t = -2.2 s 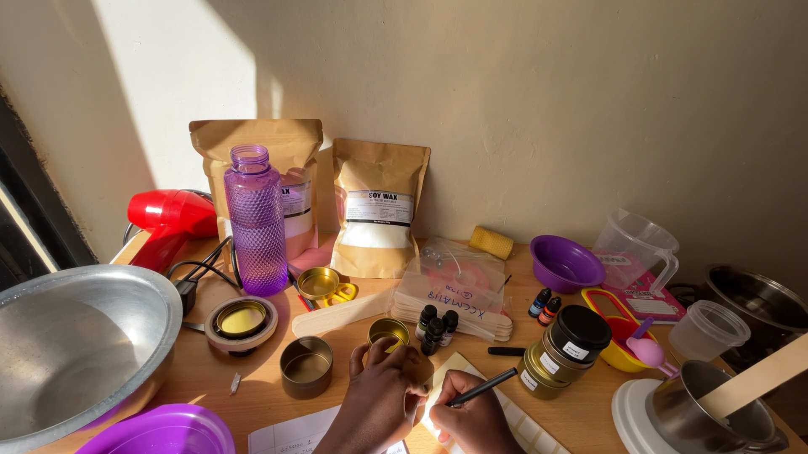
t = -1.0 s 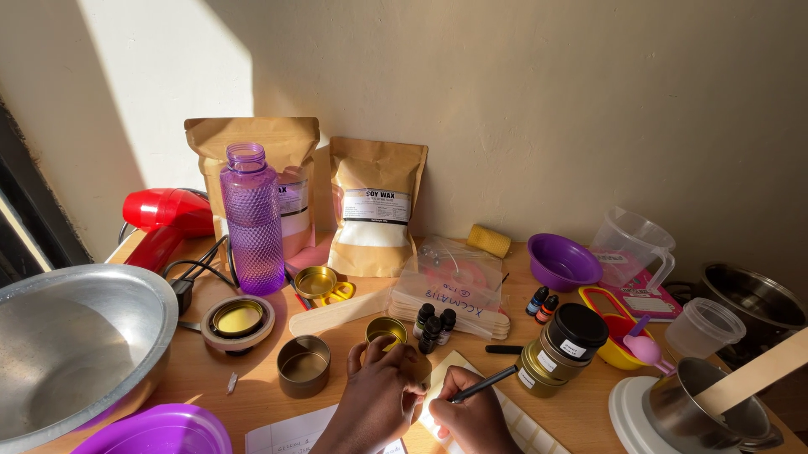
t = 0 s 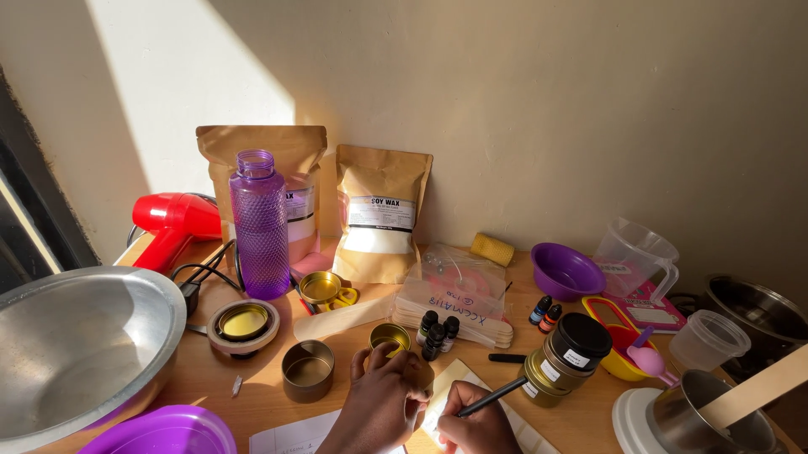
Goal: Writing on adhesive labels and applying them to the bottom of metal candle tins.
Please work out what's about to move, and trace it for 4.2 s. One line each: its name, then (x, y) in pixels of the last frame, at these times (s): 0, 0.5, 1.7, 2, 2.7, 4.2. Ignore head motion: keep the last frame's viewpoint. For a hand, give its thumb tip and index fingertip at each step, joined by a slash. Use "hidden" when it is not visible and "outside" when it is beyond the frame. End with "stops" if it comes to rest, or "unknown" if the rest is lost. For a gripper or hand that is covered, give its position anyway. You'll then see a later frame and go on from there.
black marker pen: (490, 397) (485, 398) (485, 399) (486, 397) (490, 395) (511, 383)
right hand: (445, 427)/(453, 425) (443, 427)/(454, 425) (445, 425)/(456, 421) (445, 424)/(455, 422) (445, 418)/(460, 417) (462, 391)/(471, 393)

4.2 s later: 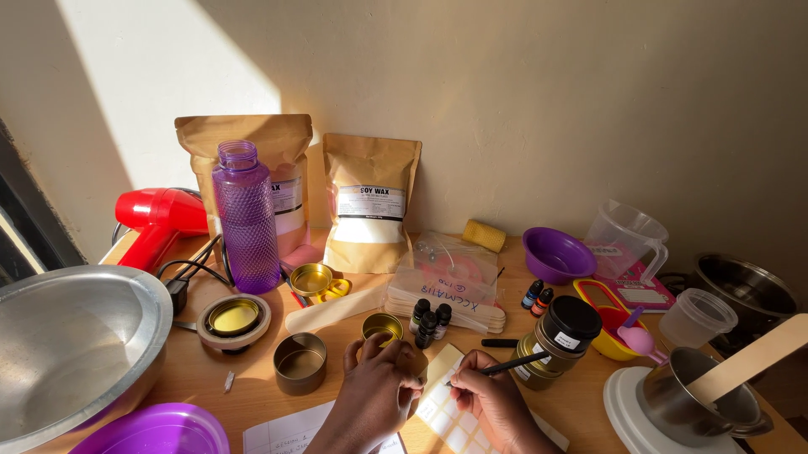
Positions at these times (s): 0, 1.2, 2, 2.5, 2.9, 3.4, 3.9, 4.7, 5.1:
black marker pen: (502, 367) (482, 399) (462, 397) (466, 399) (468, 398) (488, 395) (489, 394) (493, 394) (484, 398)
sheet of adhesive labels: (465, 420) (447, 395) (432, 391) (430, 395) (430, 392) (433, 393) (444, 404) (438, 419) (438, 419)
small white label: hidden hidden hidden hidden hidden hidden (440, 380) (409, 354) (434, 379)
left hand: (408, 394)/(419, 397) (429, 379)/(422, 385) (418, 381)/(416, 374) (423, 376)/(422, 380) (430, 381)/(423, 385) (422, 379)/(421, 380) (453, 420)/(450, 393) (397, 362)/(401, 357) (430, 387)/(434, 384)
right hand: (454, 377)/(463, 378) (448, 379)/(448, 395) (431, 397)/(435, 389) (433, 392)/(435, 393) (431, 397)/(445, 393) (446, 394)/(462, 386) (450, 385)/(464, 380) (449, 375)/(464, 373) (439, 381)/(449, 371)

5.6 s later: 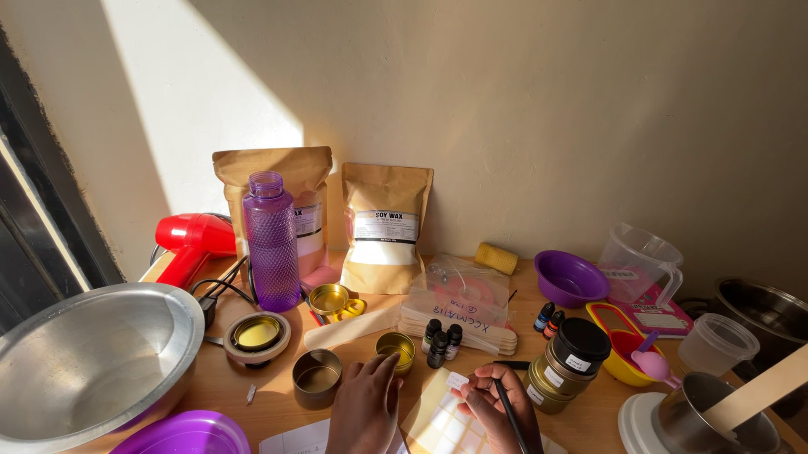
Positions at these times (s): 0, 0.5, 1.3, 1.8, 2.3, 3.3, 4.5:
black marker pen: (509, 411) (522, 406) (524, 404) (507, 412) (497, 420) (491, 427) (499, 413)
small white label: (457, 381) (473, 384) (469, 387) (448, 416) (441, 426) stops
gold candle tin: (395, 352) (439, 387) (442, 402) (432, 411) (434, 416) (435, 416) (439, 399)
left hand: (398, 380)/(398, 354) (415, 393)/(418, 387) (435, 396)/(438, 391) (440, 397)/(424, 419) (439, 392)/(437, 397) (442, 395)/(441, 402) (443, 422)/(442, 404)
right hand: (468, 388)/(476, 375) (482, 383)/(484, 368) (475, 386)/(481, 371) (456, 412)/(457, 393) (449, 425)/(453, 406) (444, 427)/(457, 412) (454, 417)/(445, 374)

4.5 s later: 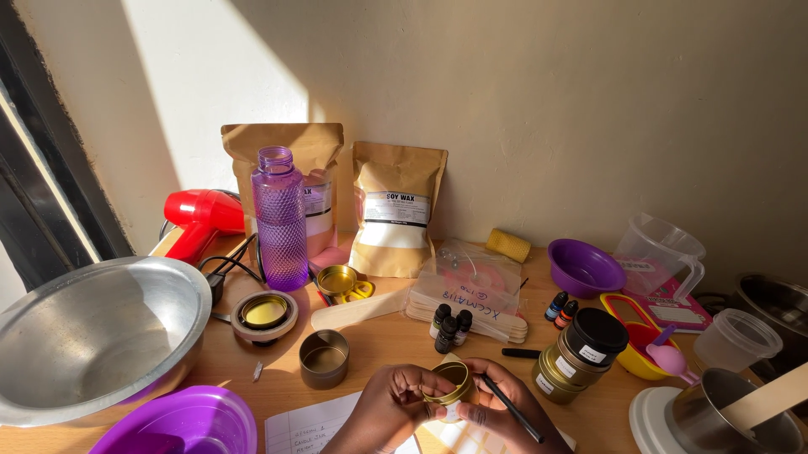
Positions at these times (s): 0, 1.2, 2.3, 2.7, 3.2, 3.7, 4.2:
black marker pen: (509, 405) (496, 410) (464, 392) (468, 393) (470, 398) (479, 398) (490, 389)
gold candle tin: (447, 388) (448, 391) (423, 367) (436, 367) (434, 375) (432, 383) (436, 383)
gold tin lid: (264, 311) (281, 308) (388, 298) (415, 355) (428, 368) (429, 373) (432, 375)
left hand: (450, 411)/(450, 393) (267, 311)/(269, 309) (380, 293)/(378, 294) (391, 348)/(400, 348) (405, 356)/(415, 361) (409, 351)/(419, 363) (433, 377)/(430, 360)
right hand: (462, 407)/(454, 363) (449, 421)/(449, 363) (419, 392)/(432, 341) (423, 390)/(439, 339) (423, 395)/(435, 342) (440, 378)/(437, 350) (451, 370)/(440, 350)

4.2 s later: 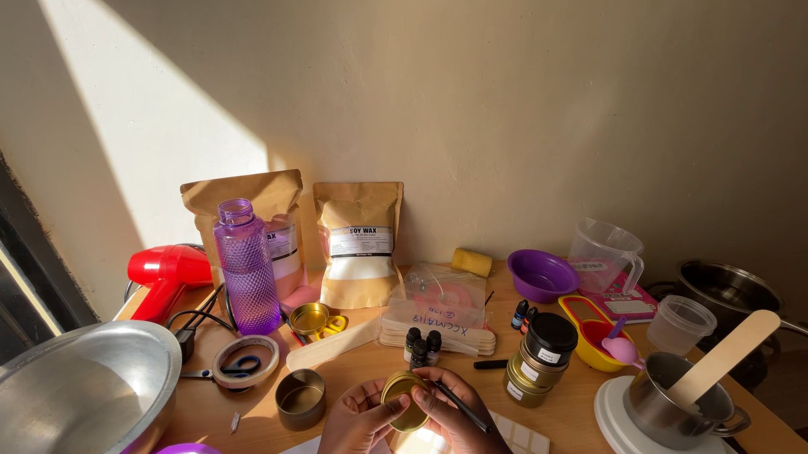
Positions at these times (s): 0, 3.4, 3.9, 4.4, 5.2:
black marker pen: (458, 402) (654, 370) (628, 399) (538, 432) (483, 445)
sheet of adhesive labels: (477, 439) (477, 439) (477, 439) (477, 439) (453, 438)
gold candle tin: (409, 405) (563, 328) stops
gold tin lid: (404, 397) (568, 311) stops
dark bronze candle tin: (300, 397) hidden (335, 386) (360, 381) (366, 372)
right hand: (420, 390)/(411, 372) (614, 339)/(630, 307) (602, 359)/(638, 333) (507, 397)/(489, 380) (452, 440)/(443, 415)

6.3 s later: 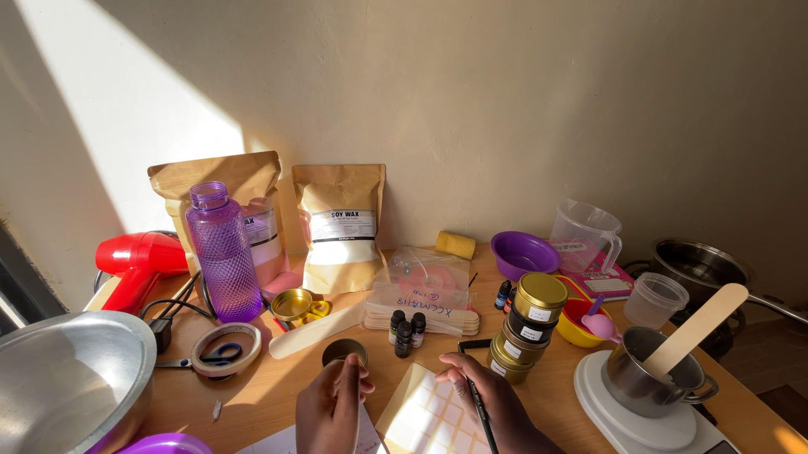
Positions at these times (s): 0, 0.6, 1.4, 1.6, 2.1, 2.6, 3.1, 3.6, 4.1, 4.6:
black marker pen: (481, 409) (461, 418) (463, 421) (469, 415) (471, 383) (461, 380) (467, 382) stops
sheet of adhesive labels: (436, 416) (430, 419) (431, 421) (432, 419) (421, 407) (425, 396) stops
small green-labeled oil bottle: (396, 325) (396, 325) (396, 325) (396, 325) (396, 325) (396, 325) (400, 325) (393, 356) (392, 415) (394, 328)
left hand: (351, 356)/(370, 379) (392, 439)/(398, 438) (381, 442)/(374, 439) (376, 447)/(373, 445) (386, 453)/(378, 443) (400, 394)/(401, 386) (385, 330)/(414, 313) (374, 332)/(384, 336) (395, 380)/(381, 401) (414, 331)/(403, 319)
right hand: (453, 375)/(443, 359) (434, 408)/(426, 386) (438, 404)/(428, 386) (439, 393)/(426, 373) (424, 403)/(433, 402) (419, 394)/(426, 400) (424, 394)/(428, 399) stops

